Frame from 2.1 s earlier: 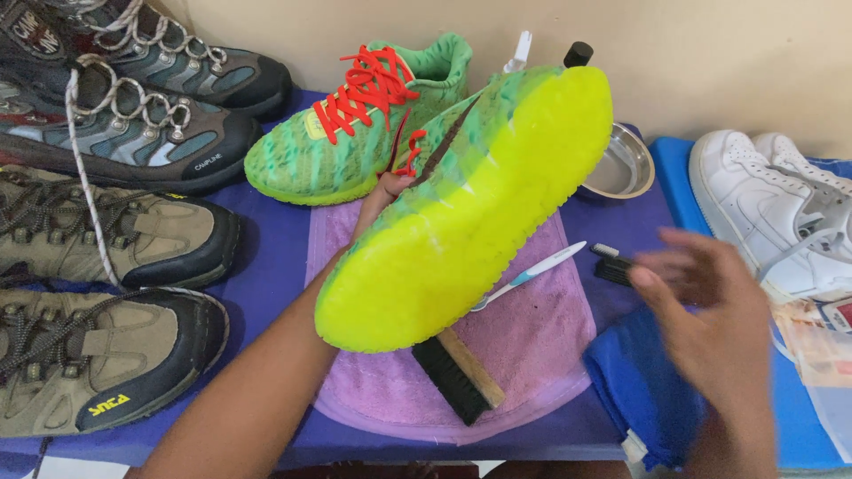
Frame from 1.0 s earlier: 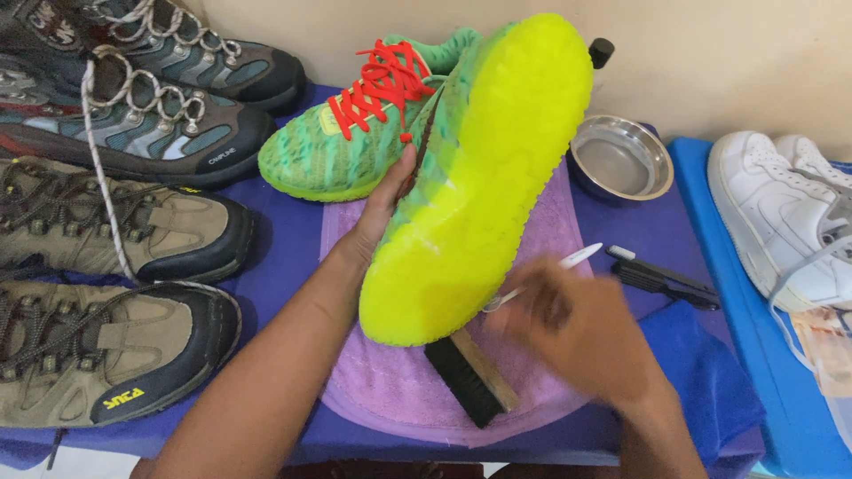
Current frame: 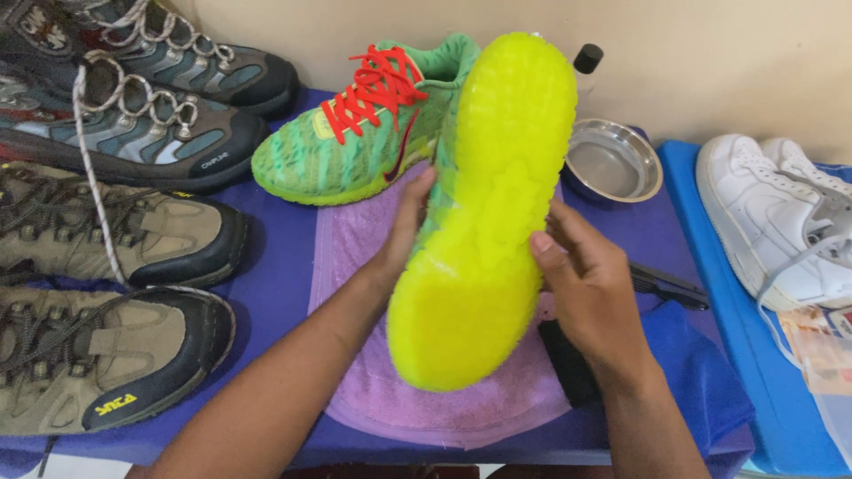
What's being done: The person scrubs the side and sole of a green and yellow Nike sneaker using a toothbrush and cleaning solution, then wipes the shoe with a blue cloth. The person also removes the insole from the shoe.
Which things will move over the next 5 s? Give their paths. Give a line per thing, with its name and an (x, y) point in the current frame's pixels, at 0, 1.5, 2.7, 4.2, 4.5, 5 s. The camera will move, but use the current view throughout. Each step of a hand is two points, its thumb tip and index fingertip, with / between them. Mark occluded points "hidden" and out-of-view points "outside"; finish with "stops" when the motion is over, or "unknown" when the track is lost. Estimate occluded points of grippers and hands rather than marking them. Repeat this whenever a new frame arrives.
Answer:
green sneaker with yellow sole: (482, 213) (466, 261) stops
white and blue toothbrush: hidden (631, 197) (632, 216) (565, 214) (569, 204) (581, 198)
left hand: (432, 172)/(477, 171) (469, 191)/(449, 135) stops
right hand: (534, 235)/(526, 190) (625, 207)/(612, 194) (610, 228)/(631, 213) (510, 243)/(553, 227) (506, 246)/(564, 217) (501, 238)/(563, 215)

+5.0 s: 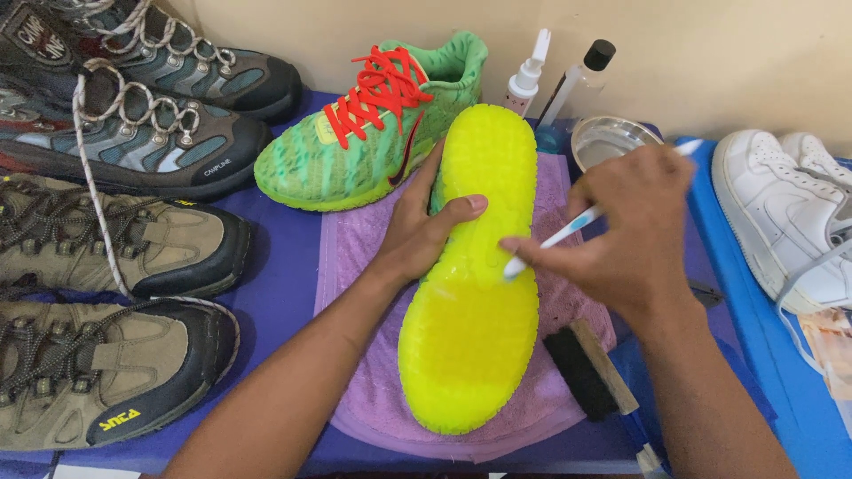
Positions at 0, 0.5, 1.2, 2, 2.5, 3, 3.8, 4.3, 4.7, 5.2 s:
white and blue toothbrush: (595, 212) (600, 210) (577, 217) (565, 220) (554, 230) (589, 224) (605, 251) (586, 275) (546, 308) (558, 297)
right hand: (508, 245)/(573, 220) (516, 243)/(584, 221) (501, 257)/(559, 227) (467, 265)/(538, 225) (472, 297)/(530, 242) (505, 257)/(563, 238) (512, 274)/(579, 261) (476, 300)/(551, 288) (455, 368)/(521, 320) (470, 362)/(533, 309)

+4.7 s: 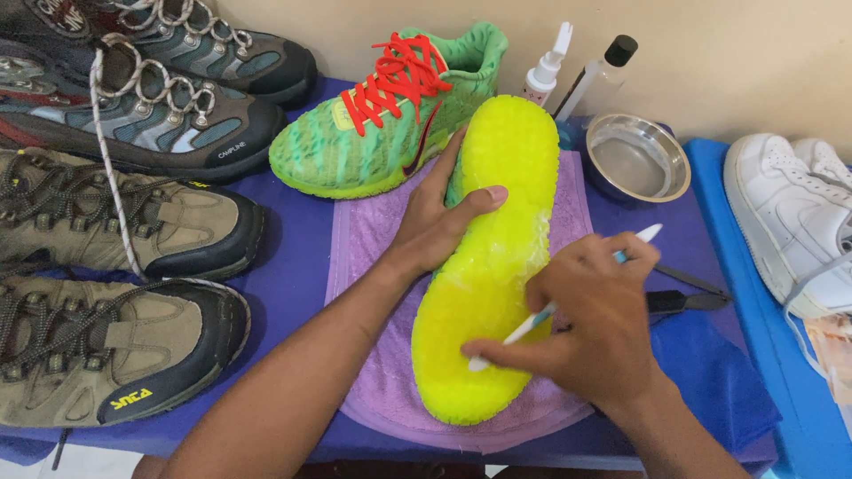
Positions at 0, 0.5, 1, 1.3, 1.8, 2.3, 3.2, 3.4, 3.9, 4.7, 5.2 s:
white and blue toothbrush: (562, 301) (575, 290) (636, 267) (623, 277) (629, 278) (622, 282) (626, 247) (625, 239) (617, 188) (635, 165) (615, 162)
right hand: (468, 358)/(536, 312) (484, 353)/(548, 302) (584, 268)/(618, 268) (531, 317)/(598, 293) (536, 315)/(604, 288) (536, 322)/(612, 299) (545, 251)/(644, 247) (547, 247)/(622, 241) (543, 190)/(610, 181) (541, 199)/(614, 173) (515, 176)/(597, 165)

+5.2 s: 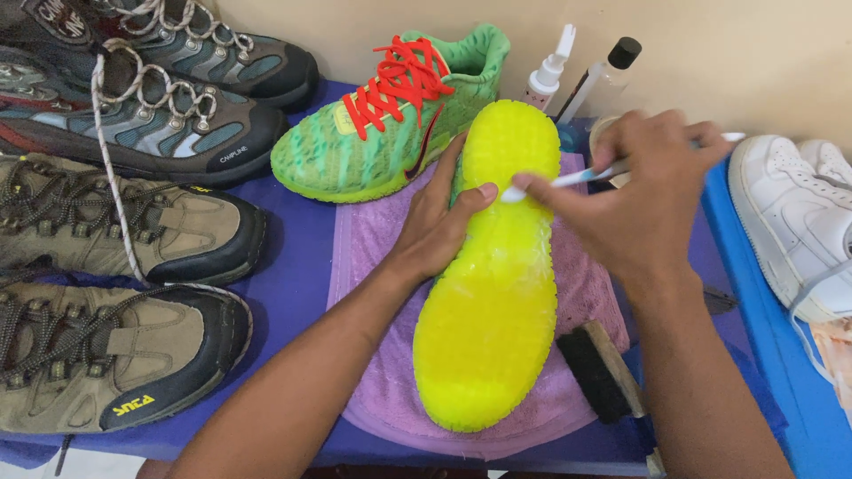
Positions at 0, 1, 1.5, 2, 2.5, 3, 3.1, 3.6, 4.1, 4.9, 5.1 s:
white and blue toothbrush: (619, 168) (625, 160) (604, 161) (594, 185) (575, 204) (575, 216) (581, 211) (575, 226) (603, 204) (594, 211) (584, 223)
left hand: (487, 185)/(468, 129) (480, 181)/(471, 130) (476, 183)/(470, 135) (478, 183)/(472, 134) (476, 183)/(471, 135) (477, 187)/(468, 136) (477, 185)/(468, 134) (478, 185)/(472, 136) (477, 183)/(471, 134) (499, 161)/(482, 126) (499, 162)/(482, 125)
right hand: (518, 180)/(600, 170) (532, 167)/(611, 158) (508, 184)/(589, 159) (496, 220)/(577, 191) (489, 264)/(557, 210) (489, 280)/(556, 230) (493, 270)/(564, 221) (490, 278)/(559, 237) (499, 239)/(586, 213) (495, 254)/(574, 219) (489, 281)/(562, 240)

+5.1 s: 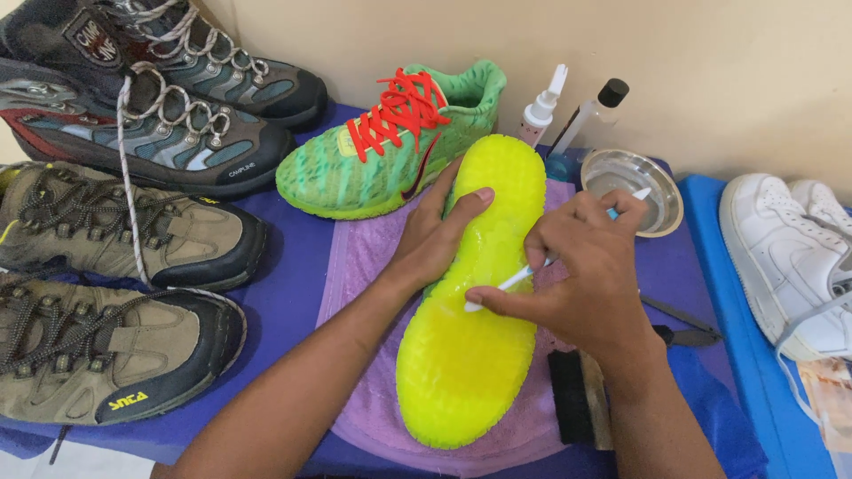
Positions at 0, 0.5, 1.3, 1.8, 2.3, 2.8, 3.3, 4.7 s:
white and blue toothbrush: (559, 253) (596, 238) (602, 223) (608, 221) (597, 219) (595, 211) (601, 208) (596, 225)
right hand: (468, 303)/(538, 267) (522, 268)/(580, 243) (523, 231)/(596, 228) (516, 226)/(596, 226) (515, 212)/(583, 224) (510, 212)/(578, 214) (518, 194)/(595, 201) (525, 235)/(601, 235)

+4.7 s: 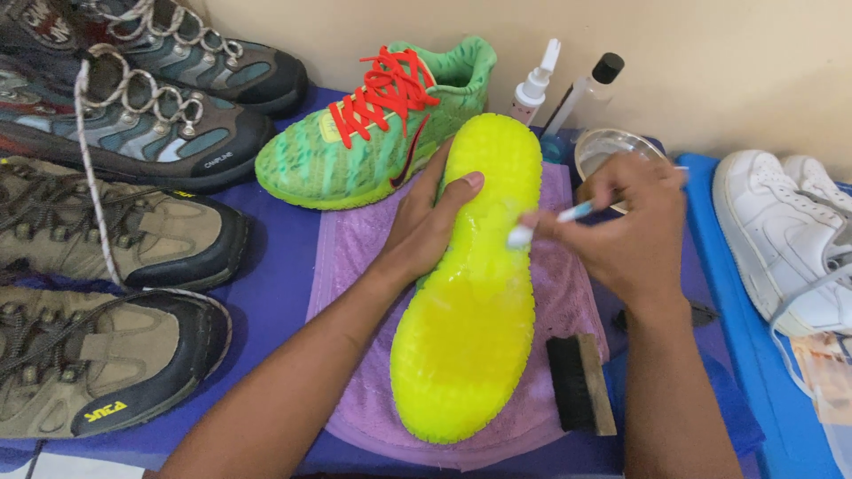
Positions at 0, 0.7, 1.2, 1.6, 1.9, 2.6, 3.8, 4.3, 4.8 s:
white and blue toothbrush: (595, 205) (614, 268) (620, 287) stops
blue cloth: (690, 395) (690, 395) (690, 395) (691, 439) (681, 274) (562, 304) (476, 326) (490, 218) (466, 423)
left hand: (473, 176)/(460, 136) (469, 172)/(457, 132) (470, 172)/(458, 132) (472, 174)/(462, 134) (470, 174)/(459, 134) (463, 174)/(456, 136) (468, 176)/(460, 134) (456, 168)/(455, 131) (468, 178)/(460, 138)
right hand: (520, 218)/(600, 216) (593, 256)/(597, 255) (643, 341)/(686, 322) (706, 430)/(702, 401) (679, 257)/(693, 211) (565, 292)/(534, 274) (485, 347)/(457, 294) (495, 292)/(471, 204) (486, 392)/(511, 415)

